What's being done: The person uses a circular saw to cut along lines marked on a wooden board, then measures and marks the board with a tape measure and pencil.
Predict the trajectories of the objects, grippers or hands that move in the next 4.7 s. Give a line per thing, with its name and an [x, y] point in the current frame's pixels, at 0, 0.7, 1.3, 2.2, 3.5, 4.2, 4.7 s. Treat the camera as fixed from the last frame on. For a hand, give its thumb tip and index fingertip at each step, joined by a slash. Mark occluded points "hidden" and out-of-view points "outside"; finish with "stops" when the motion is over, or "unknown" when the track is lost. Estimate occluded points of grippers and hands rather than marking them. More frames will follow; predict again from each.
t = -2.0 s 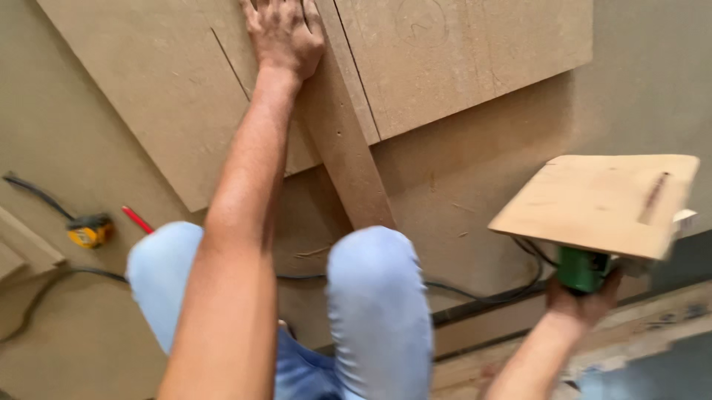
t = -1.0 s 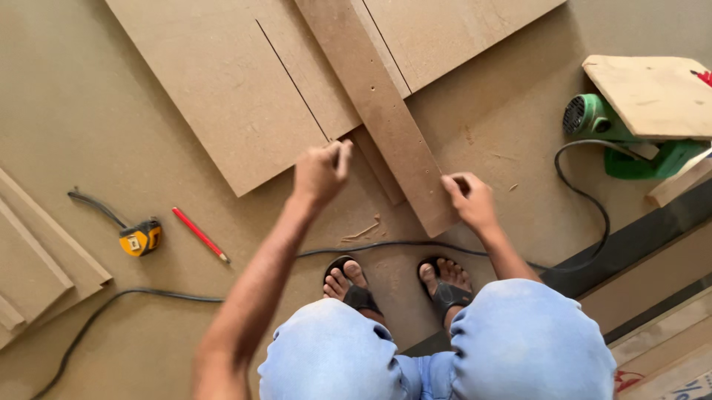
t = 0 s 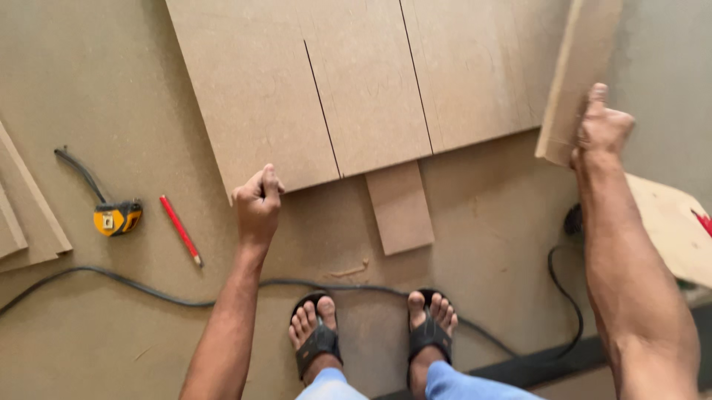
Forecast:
long brown guide plank: [581, 67] [650, 110] [644, 118] stops
left hand: [270, 166]/[277, 187] [330, 113]/[325, 98] [332, 113]/[327, 86] stops
right hand: [599, 87]/[591, 123] [617, 92]/[630, 95] [422, 96]/[436, 71] [422, 92]/[434, 68] [425, 91]/[436, 77] stops

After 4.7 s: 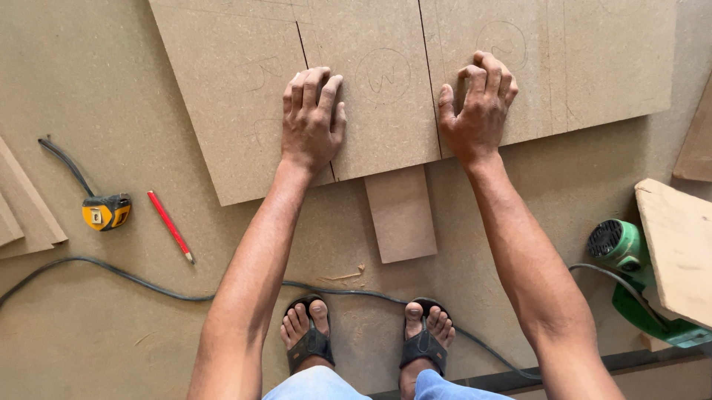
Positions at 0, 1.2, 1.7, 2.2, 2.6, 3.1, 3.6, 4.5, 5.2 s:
large marked MDF board: [395, 72] [395, 72] [395, 72] [395, 72] [409, 90] [408, 84] [399, 96] [350, 73] [364, 78]
wooden support plank: [400, 214] [400, 214] [400, 214] [400, 214] [400, 214] [400, 214] [407, 206] [454, 190] [486, 191]
left hand: [336, 107]/[335, 76] [335, 108]/[333, 78] [330, 103]/[326, 76] [257, 140]/[217, 115] [252, 138]/[208, 119] [215, 117]/[214, 147] [197, 121]/[205, 162] [140, 124]/[149, 164] [165, 127]/[166, 152]
right hand: [448, 88]/[463, 74] [447, 89]/[461, 75] [442, 104]/[457, 84] [430, 183]/[444, 163] [411, 185]/[430, 161] [374, 231]/[416, 195] [380, 231]/[417, 201] [429, 217]/[466, 189] [552, 149]/[617, 137]

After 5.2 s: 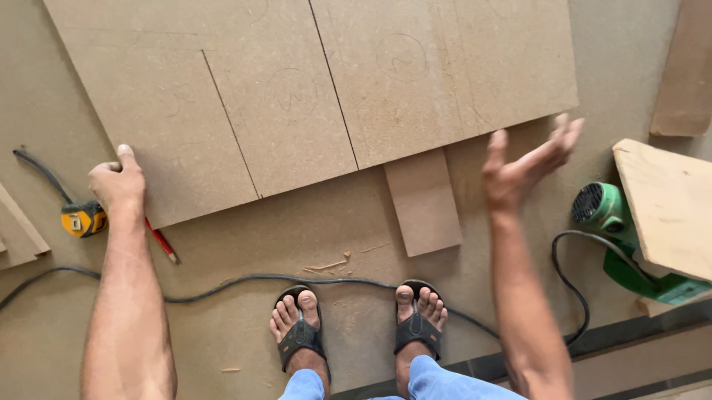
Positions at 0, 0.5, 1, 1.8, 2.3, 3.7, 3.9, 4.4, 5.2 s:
long brown guide plank: [686, 67] [686, 67] [686, 67] [686, 67] [686, 67] [686, 67] [686, 67] [686, 67] outside
large marked MDF board: [317, 78] [329, 60] [343, 38] [328, 16] hidden outside stops
thin wooden strip: hidden outside outside outside [12, 69] [53, 60] stops
left hand: [123, 148]/[130, 171] [100, 147]/[108, 157] [71, 209]/[34, 201] outside [55, 127]/[28, 112] [170, 209]/[163, 202] [231, 192]/[242, 199] [313, 155]/[310, 182] [352, 59]/[361, 48]

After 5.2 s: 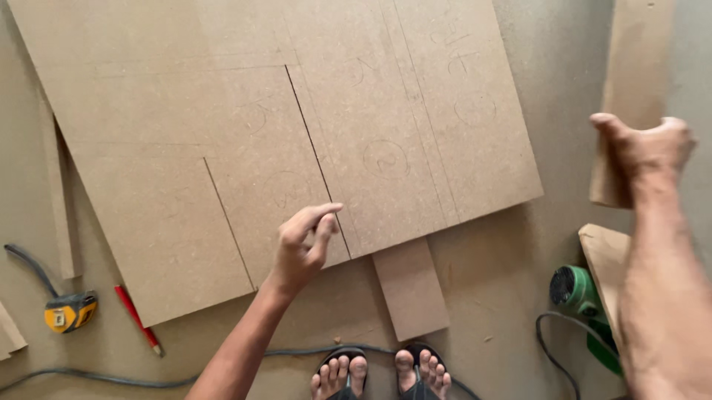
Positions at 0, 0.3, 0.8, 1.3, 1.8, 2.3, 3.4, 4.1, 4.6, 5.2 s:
long brown guide plank: [637, 72] [535, 122] [383, 122] [400, 157] [399, 161] [403, 168] stops
left hand: [331, 217]/[339, 207] [361, 197]/[366, 182] [368, 150]/[345, 115] stops
right hand: [599, 124]/[642, 144] [492, 230]/[528, 220] [417, 287]/[454, 267] [442, 250]/[442, 232] [438, 249]/[437, 234] [439, 250]/[438, 234] [436, 251]/[437, 234] stops

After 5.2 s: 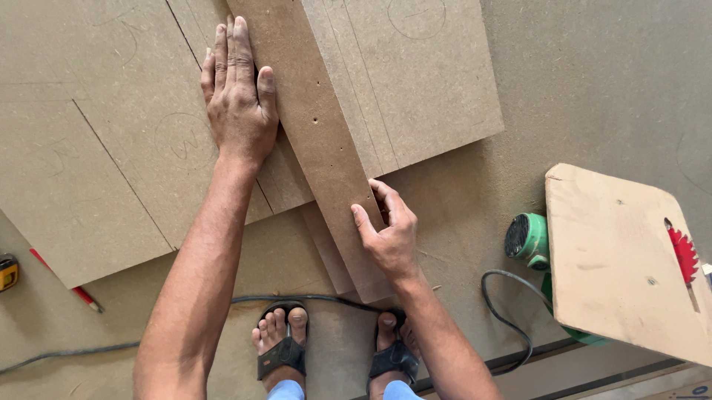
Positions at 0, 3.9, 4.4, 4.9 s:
green circular saw with wooden base plate: [614, 262] [614, 262] [594, 248] [564, 223]
long brown guide plank: [308, 102] [296, 89] [289, 67] [291, 68]
black power cord: [328, 298] outside outside outside
left hand: [267, 71]/[243, 27] outside outside outside
right hand: [355, 205]/[366, 181] outside [599, 284]/[574, 256] [637, 273]/[611, 240]

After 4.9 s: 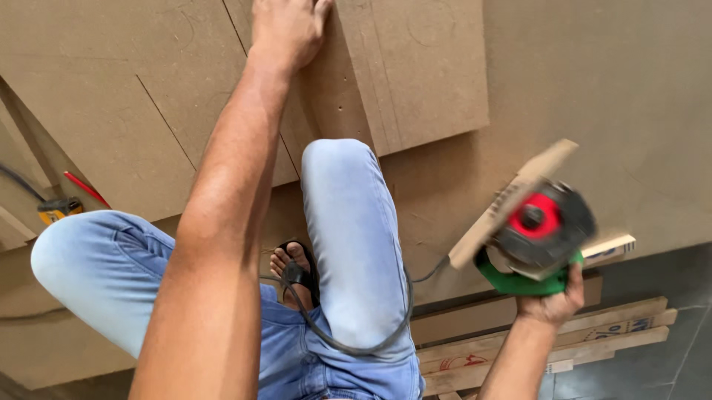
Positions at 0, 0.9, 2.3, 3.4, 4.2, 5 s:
green circular saw with wooden base plate: [531, 228] [439, 169] [461, 188] [432, 148] [408, 40] [408, 47]
long brown guide plank: [328, 83] [340, 70] [345, 80] [312, 10] outside outside
left hand: [328, 17]/outside [350, 126]/[324, 21] [350, 124]/[327, 24] [349, 121]/[326, 17] [347, 121]/[326, 19] [346, 117]/[328, 13]
right hand: [576, 264]/[564, 239] [432, 206]/[441, 206] [459, 218]/[465, 217] [429, 187]/[436, 191] [407, 77]/[414, 81] [409, 88]/[416, 91]

